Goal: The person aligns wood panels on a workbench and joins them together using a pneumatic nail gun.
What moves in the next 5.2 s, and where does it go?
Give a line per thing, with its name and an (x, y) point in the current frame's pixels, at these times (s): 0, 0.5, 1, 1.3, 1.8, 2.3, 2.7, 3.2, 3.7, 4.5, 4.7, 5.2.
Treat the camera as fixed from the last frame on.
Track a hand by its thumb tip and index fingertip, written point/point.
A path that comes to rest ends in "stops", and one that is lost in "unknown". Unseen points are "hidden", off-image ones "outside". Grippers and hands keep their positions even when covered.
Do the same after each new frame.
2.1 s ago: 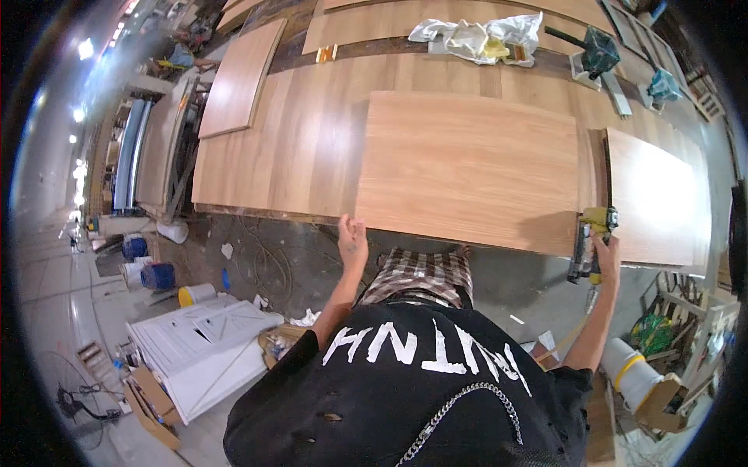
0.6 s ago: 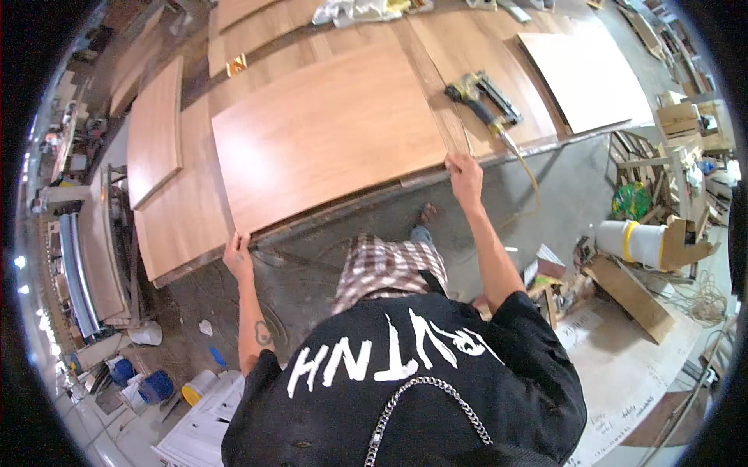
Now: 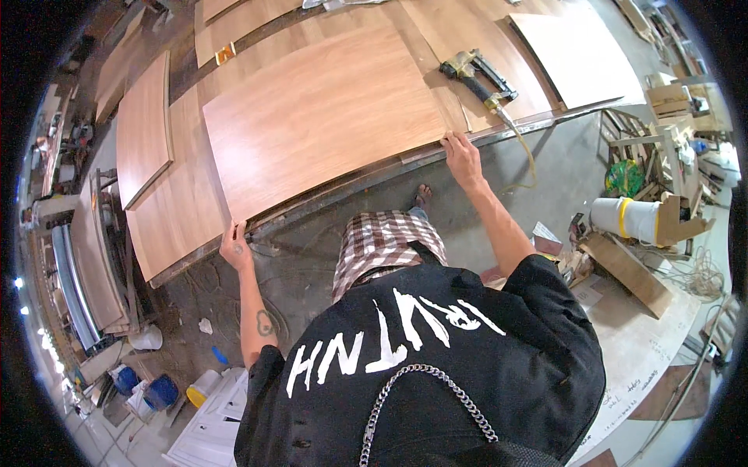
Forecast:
yellow pneumatic nail gun: (477, 78) (477, 78) (477, 78) (477, 78) (477, 88) (480, 152) (481, 153) (479, 154) (506, 135) (311, 92) (257, 84) (207, 91)
rectangular light wood panel: (318, 119) (316, 120) (327, 114) (334, 108) (324, 115) (326, 129) (326, 129) (325, 129) (319, 126) (319, 126) (319, 126) (310, 131)
left hand: (240, 224)/(232, 223) (241, 224)/(233, 225) (356, 169)/(333, 150) (419, 160)/(414, 127) (421, 160)/(414, 131) (429, 157)/(426, 131) (432, 156)/(430, 131) (427, 157)/(431, 131) (371, 155)/(345, 145) (237, 286)/(242, 286) (210, 238)/(214, 234) (237, 111)/(233, 109)
right hand: (445, 141)/(447, 135) (445, 141)/(447, 140) (440, 149)/(442, 149) (438, 157)/(440, 155) (475, 100)/(480, 85) (476, 163)/(479, 160) (477, 165)/(481, 160) (479, 166)/(479, 157) (496, 138)/(501, 142) (302, 99)/(318, 92) (244, 98)/(267, 84) (199, 103)/(216, 90)

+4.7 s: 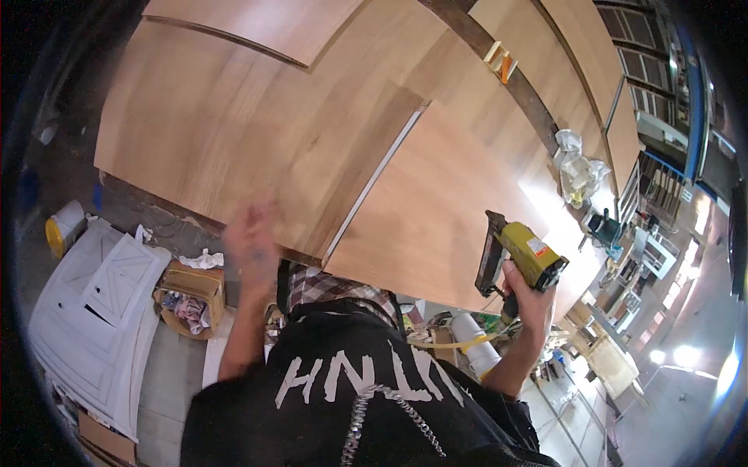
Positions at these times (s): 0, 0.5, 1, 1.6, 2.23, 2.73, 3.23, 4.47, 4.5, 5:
yellow pneumatic nail gun: (519, 259) (490, 134) (479, 112) (477, 108) (480, 107) (442, 150) (365, 239) (512, 277) (515, 273) (517, 259)
rectangular light wood panel: (442, 210) (444, 215) (446, 221) (454, 221) (454, 214) (435, 211) (457, 227) (429, 190) stops
left hand: (267, 207)/(271, 200) (434, 120)/(427, 102) (434, 121)/(421, 115) (435, 118)/(426, 115) (436, 115)/(424, 111) (337, 232)/(310, 216) (345, 220)/(330, 216) (381, 237)/(378, 235) (390, 234)/(387, 234) (498, 202)/(512, 193)
right hand: (509, 262)/(516, 257) (473, 132)/(485, 136) (461, 103)/(472, 108) (459, 102)/(472, 106) (463, 102)/(475, 104) (425, 152)/(437, 148) (354, 246)/(369, 240) (506, 270)/(510, 265) (511, 270)/(514, 268) (515, 259)/(512, 257)

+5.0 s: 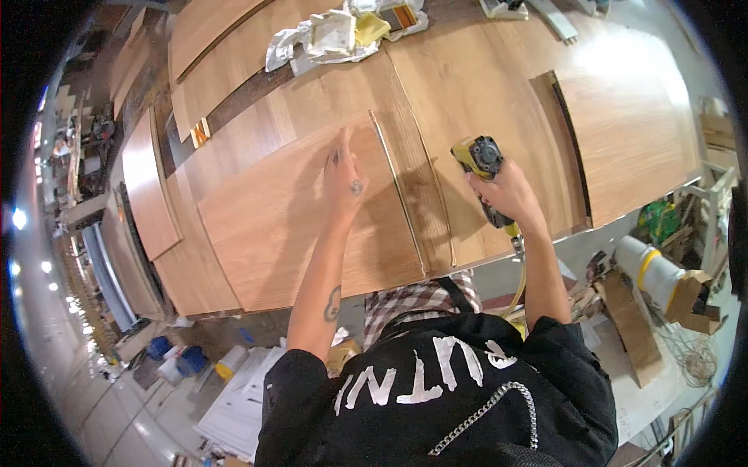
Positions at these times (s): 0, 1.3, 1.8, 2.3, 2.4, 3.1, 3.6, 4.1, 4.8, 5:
yellow pneumatic nail gun: (483, 173) (459, 90) (466, 92) (466, 92) (466, 95) (432, 98) (429, 99) (429, 102) (490, 96) (485, 95)
rectangular light wood panel: (306, 216) (317, 219) (315, 225) (314, 224) (314, 222) (322, 224) (325, 226) (326, 225) (316, 227) (316, 227)
left hand: (354, 154)/(344, 133) (401, 132)/(361, 106) (401, 143)/(371, 114) (400, 143)/(373, 115) (402, 141)/(375, 113) (409, 136)/(366, 114) (410, 136)/(371, 112) (412, 138)/(380, 112) (349, 66)/(308, 62) (306, 65)/(269, 53)
right hand: (473, 177)/(483, 175) (464, 84)/(478, 77) (413, 212)/(418, 177) (470, 97)/(487, 75) (471, 88)/(487, 68) (426, 104)/(439, 107) (423, 105)/(437, 107) (423, 110)/(440, 106) (487, 133)/(495, 103) (488, 130)/(495, 100)

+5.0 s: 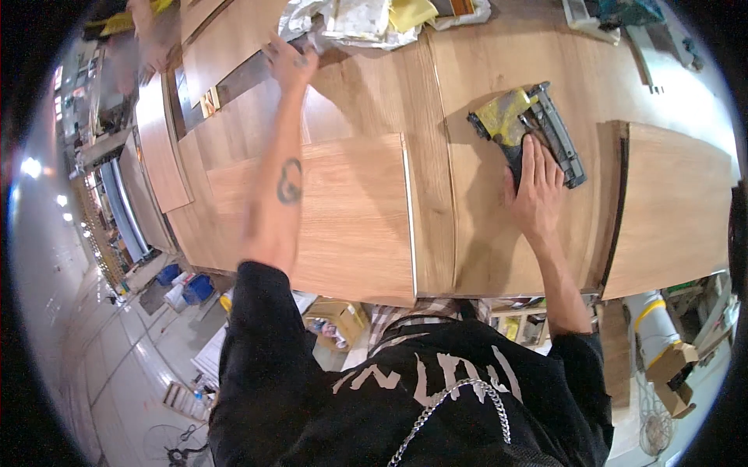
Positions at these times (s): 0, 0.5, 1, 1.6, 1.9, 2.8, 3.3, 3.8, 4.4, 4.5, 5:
yellow pneumatic nail gun: (524, 131) (530, 137) (529, 136) (540, 148) stops
rectangular light wood panel: (318, 216) (318, 216) (318, 216) (323, 201) (310, 208) (324, 208) (313, 217) (288, 227) (284, 229) (284, 229) (289, 224)
left hand: (317, 43)/(272, 29) (299, 26)/(291, 35) (309, 47)/(306, 40) (272, 278)/(282, 283) (293, 275)/(301, 280) (314, 287)/(320, 294) (269, 277)/(270, 278) (216, 230)/(208, 225) unknown
right hand: (514, 170)/(534, 138) (512, 174)/(532, 141) (521, 168)/(537, 140) (476, 273)/(481, 272) (461, 271)/(457, 274) (412, 275)/(412, 266) (414, 279)/(414, 268) (382, 291)/(387, 279) (379, 291)/(382, 282) (379, 292)/(381, 283) (383, 290)/(390, 279)

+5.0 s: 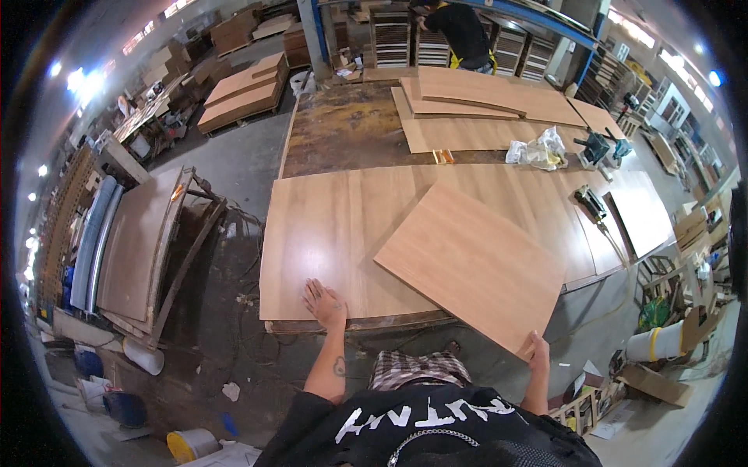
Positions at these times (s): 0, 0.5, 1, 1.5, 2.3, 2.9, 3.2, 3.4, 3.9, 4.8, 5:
rectangular light wood panel: (473, 266) (476, 265) (475, 265) (474, 264) (471, 272) (459, 278) (447, 276) (440, 271) (440, 192) (465, 95) (471, 91)
left hand: (328, 289)/(313, 281) (328, 290)/(313, 280) (327, 290)/(311, 281) (327, 290)/(311, 281) (384, 298)/(400, 298) (377, 296)/(389, 297) (321, 282)/(312, 278) (328, 275)/(314, 269) (345, 270)/(324, 259) (331, 275)/(315, 265) (332, 277)/(316, 266)
right hand: (533, 333)/(528, 332) (533, 334)/(528, 333) (533, 332)/(528, 332) (534, 334)/(527, 333) (530, 340)/(522, 335) (542, 322)/(529, 314) (539, 309)/(533, 295) (541, 294)/(537, 279) (553, 233)/(549, 222) (487, 133)/(486, 134) (479, 121)/(477, 123)

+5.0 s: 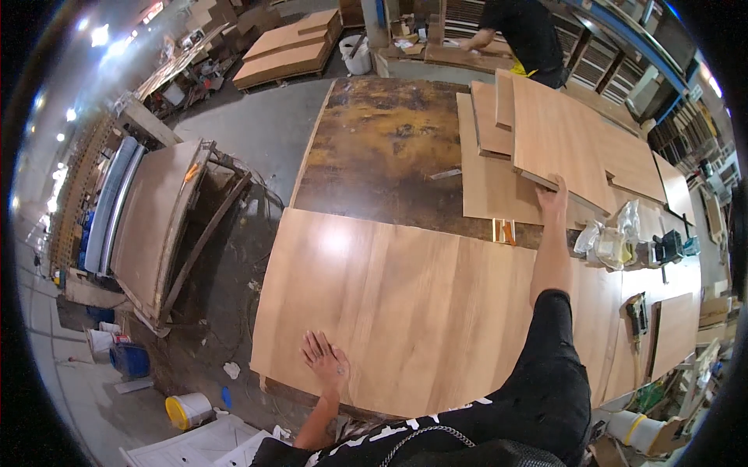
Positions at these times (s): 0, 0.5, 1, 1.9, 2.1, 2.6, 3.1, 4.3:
left hand: (333, 348)/(317, 334) (332, 346)/(316, 331) (295, 330)/(278, 319) (274, 325)/(258, 320) stops
right hand: (557, 177)/(553, 176) (519, 316)/(522, 311) (517, 383)/(523, 376) (510, 378)/(525, 372) stops

